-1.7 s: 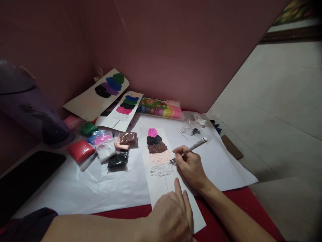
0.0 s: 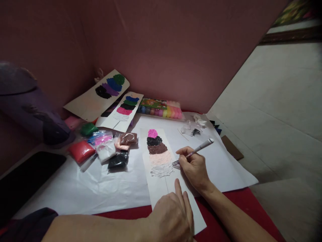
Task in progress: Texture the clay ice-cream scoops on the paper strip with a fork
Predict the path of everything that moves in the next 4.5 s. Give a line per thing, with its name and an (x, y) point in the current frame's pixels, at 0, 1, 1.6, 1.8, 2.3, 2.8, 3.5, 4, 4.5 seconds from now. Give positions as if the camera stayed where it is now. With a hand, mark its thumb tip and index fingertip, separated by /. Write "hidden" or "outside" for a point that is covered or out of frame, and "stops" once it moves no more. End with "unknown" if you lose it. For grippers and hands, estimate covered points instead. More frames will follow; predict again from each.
metal fork: (193, 152) (191, 153) (191, 156) (189, 157) (191, 155) (188, 161) stops
right hand: (181, 156)/(177, 156) (181, 157)/(177, 158) (179, 162)/(175, 163) (178, 163)/(175, 164) (181, 161)/(178, 163) (176, 166)/(172, 167) (178, 164)/(176, 167) (175, 163)/(170, 165) (179, 164)/(174, 168)

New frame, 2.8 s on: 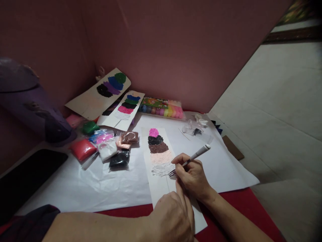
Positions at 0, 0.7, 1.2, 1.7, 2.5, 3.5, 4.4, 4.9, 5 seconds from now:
metal fork: (190, 160) (191, 158) (188, 160) (190, 159) (189, 159) (192, 157) (189, 159) (189, 153) (190, 153)
right hand: (177, 165)/(173, 167) (180, 163)/(177, 166) (176, 163)/(171, 164) (180, 164)/(175, 167) (178, 164)/(173, 167) (181, 162)/(177, 165) (175, 162)/(171, 159) (176, 156)/(174, 158) (177, 155)/(175, 157)

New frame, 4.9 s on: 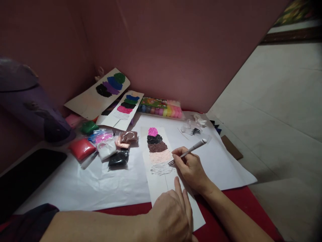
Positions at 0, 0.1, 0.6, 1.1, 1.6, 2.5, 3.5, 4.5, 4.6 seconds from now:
left hand: (199, 226)/(189, 191) (198, 224)/(189, 191) (198, 232)/(188, 190) (197, 234)/(188, 191) (201, 232)/(190, 192) (201, 233)/(189, 190) (198, 232)/(189, 191) stops
right hand: (175, 155)/(173, 157) (176, 154)/(174, 157) (177, 157)/(174, 158) (179, 156)/(175, 157) (177, 160)/(173, 161) (179, 157)/(176, 158) (180, 159)/(177, 160) stops

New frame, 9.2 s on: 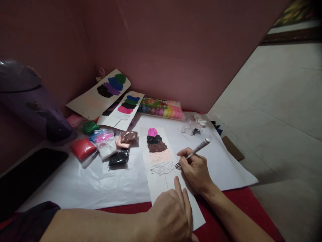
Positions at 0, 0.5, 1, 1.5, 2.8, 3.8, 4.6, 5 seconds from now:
metal fork: (193, 153) (191, 155) (189, 156) (191, 155) (191, 157) (189, 158) (192, 158) (190, 143)
left hand: (202, 233)/(189, 191) (202, 233)/(190, 191) (203, 233)/(189, 190) (203, 234)/(189, 191) (203, 235)/(188, 190) (204, 235)/(189, 189) (203, 232)/(188, 189) (201, 226)/(188, 190)
right hand: (182, 157)/(178, 158) (180, 160)/(177, 161) (179, 160)/(175, 161) (180, 160)/(176, 161) (178, 160)/(174, 162) (177, 161)/(173, 162) (174, 160)/(172, 158) (174, 147)/(173, 156)

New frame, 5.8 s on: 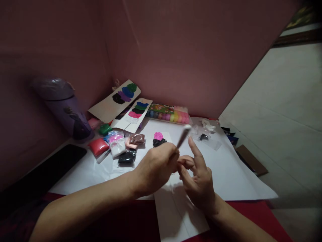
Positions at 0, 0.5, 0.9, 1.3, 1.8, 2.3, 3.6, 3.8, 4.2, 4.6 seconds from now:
metal fork: (179, 145) (156, 143) (159, 149) (158, 149) (155, 149) stops
left hand: (176, 154)/(175, 162) (163, 148)/(159, 151) (165, 154)/(162, 157) (163, 154)/(161, 157) (159, 153)/(157, 155) (156, 152)/(157, 154) (159, 153)/(160, 155) (158, 153)/(160, 155) (154, 152)/(153, 156) (159, 154)/(157, 157)
right hand: (181, 163)/(190, 140) (151, 204)/(163, 203) (152, 203)/(162, 203) (154, 201)/(162, 204) stops

